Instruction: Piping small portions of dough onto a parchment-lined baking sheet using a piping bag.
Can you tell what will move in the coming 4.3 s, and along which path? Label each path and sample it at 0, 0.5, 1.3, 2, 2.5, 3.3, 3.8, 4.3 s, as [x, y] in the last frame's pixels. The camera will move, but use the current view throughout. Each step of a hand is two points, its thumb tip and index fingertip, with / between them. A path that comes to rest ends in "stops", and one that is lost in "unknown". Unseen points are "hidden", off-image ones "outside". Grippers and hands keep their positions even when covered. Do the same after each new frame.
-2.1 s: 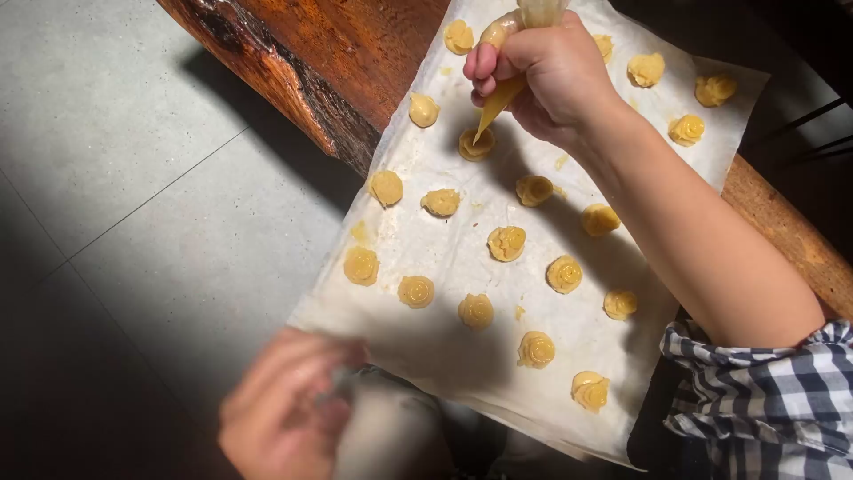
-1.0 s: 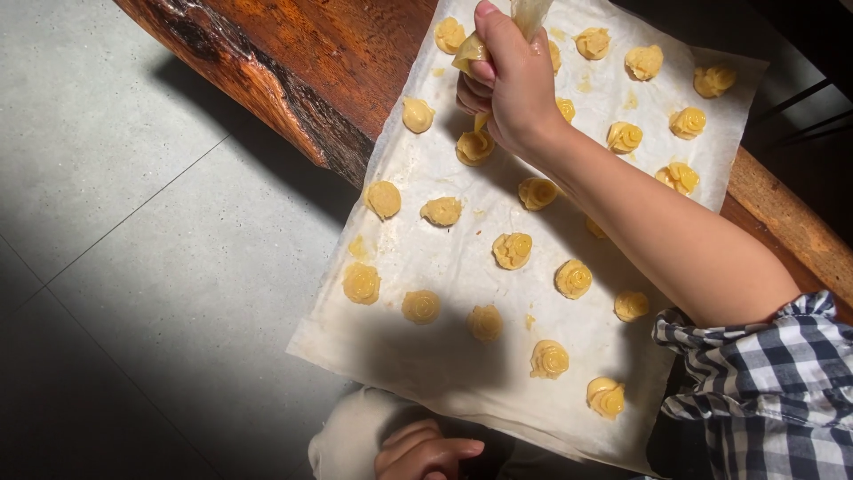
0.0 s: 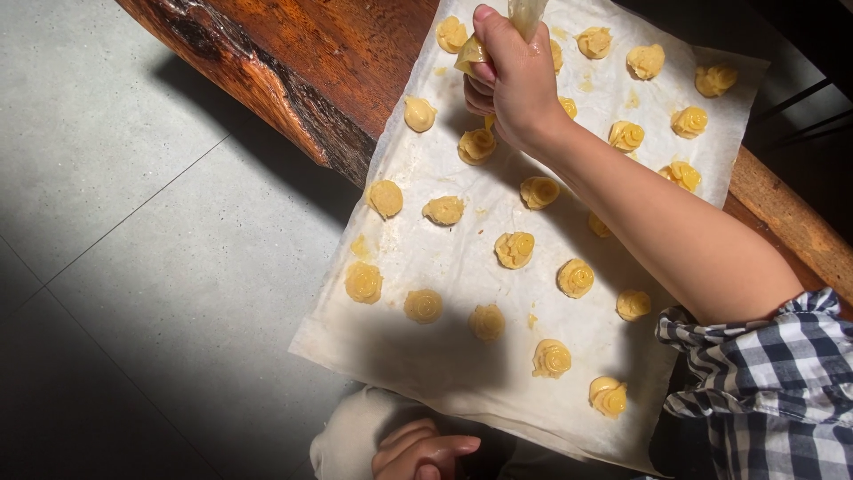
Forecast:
clear piping bag of yellow dough: [500, 60] [488, 66] [511, 63] [462, 57] [469, 61] [441, 100] [448, 109] [443, 98]
right hand: [481, 15]/[498, 67] [467, 25]/[488, 82] [490, 23]/[515, 79] [438, 17]/[459, 71] [441, 17]/[475, 85] [404, 86]/[430, 135] [407, 103]/[436, 151] [403, 85]/[436, 136]

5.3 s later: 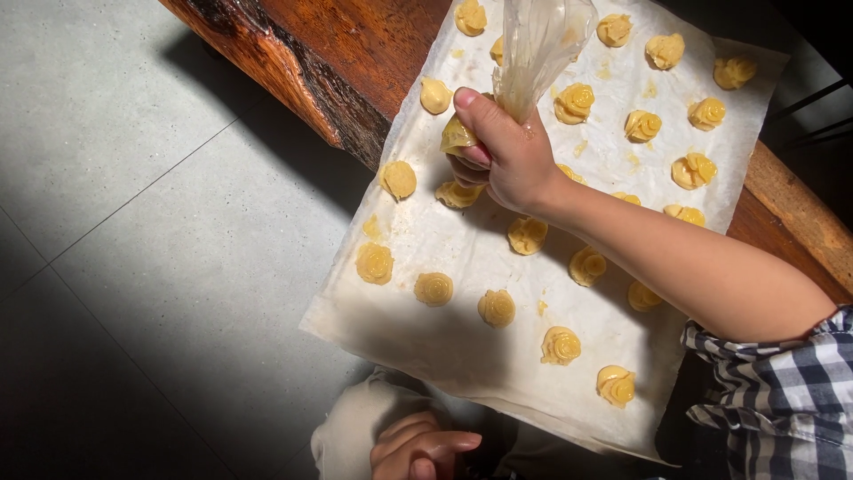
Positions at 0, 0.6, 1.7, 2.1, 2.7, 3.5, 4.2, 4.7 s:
clear piping bag of yellow dough: [504, 104] [479, 88] [467, 110] [513, 118] [488, 145] [488, 133] [509, 142] [480, 126]
left hand: [428, 458]/[472, 443] [428, 456]/[475, 446] [428, 453]/[471, 437] [424, 450]/[467, 437] [431, 345]/[393, 300] [516, 63]/[530, 71] outside outside
right hand: [464, 96]/[487, 146] [439, 69]/[463, 131] [410, 121]/[429, 171] [455, 121]/[469, 163] [517, 202]/[488, 62] [480, 159]/[458, 235] [484, 186]/[461, 250] [485, 185]/[427, 139]

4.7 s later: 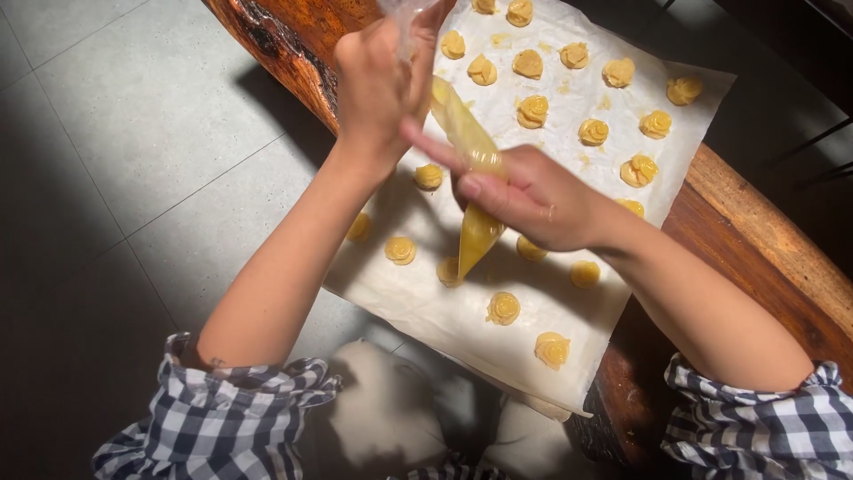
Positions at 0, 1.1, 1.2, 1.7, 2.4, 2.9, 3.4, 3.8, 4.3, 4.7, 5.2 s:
clear piping bag of yellow dough: [464, 137] [470, 78] [466, 88] [481, 89] [480, 82] [481, 75] [466, 81] [461, 84] [447, 86] [453, 97] [457, 87]
left hand: [426, 27]/[434, 23] [434, 154]/[400, 132] [443, 161]/[418, 146] [450, 154]/[442, 150] outside [549, 444]/[536, 453] [552, 445]/[527, 463] [548, 446]/[526, 465] [550, 449]/[536, 463] [547, 449]/[538, 464] [549, 451]/[543, 467]
right hand: [463, 187]/[413, 148] [445, 38]/[437, 113] [432, 54]/[418, 123] [469, 102]/[426, 111] [472, 26]/[456, 115] [462, 26]/[484, 106] [430, 52]/[461, 119] [426, 59]/[462, 122] [413, 56]/[444, 125] [416, 77]/[448, 140] [426, 55]/[457, 119]

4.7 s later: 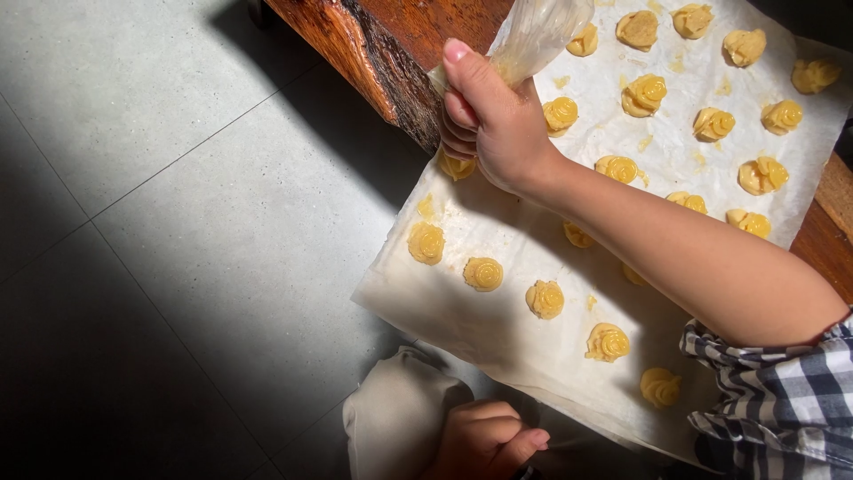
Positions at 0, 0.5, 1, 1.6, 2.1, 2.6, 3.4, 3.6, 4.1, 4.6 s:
clear piping bag of yellow dough: [496, 76] [500, 64] [483, 70] [496, 81] [517, 68] [734, 41] outside outside [775, 147] outside
left hand: [537, 444]/[525, 458] [538, 446]/[530, 461] [535, 447]/[530, 461] [534, 446]/[524, 460] [532, 448]/[525, 461] [504, 478]/[491, 450] outside outside outside/[849, 22] outside/[810, 22]
right hand: [458, 46]/[482, 124] [471, 22]/[492, 101] [441, 40]/[464, 117] [451, 61]/[474, 132] [477, 40]/[483, 111] [793, 35]/[781, 7] outside/[791, 133] outside/[735, 232] [757, 163]/[652, 227] [843, 161]/[822, 66]

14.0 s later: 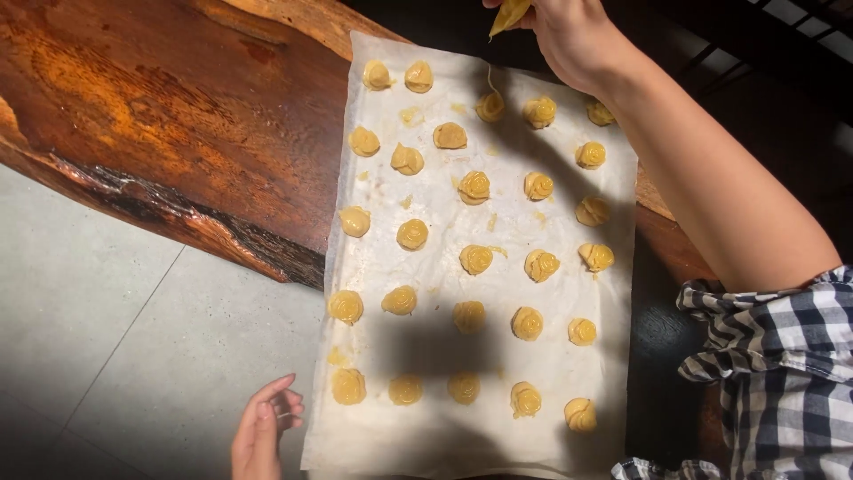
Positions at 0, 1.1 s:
parchment-lined baking sheet with dough rosettes: [476, 264] [485, 225]
left hand: [265, 405]/[289, 381] [396, 348]/[395, 325]

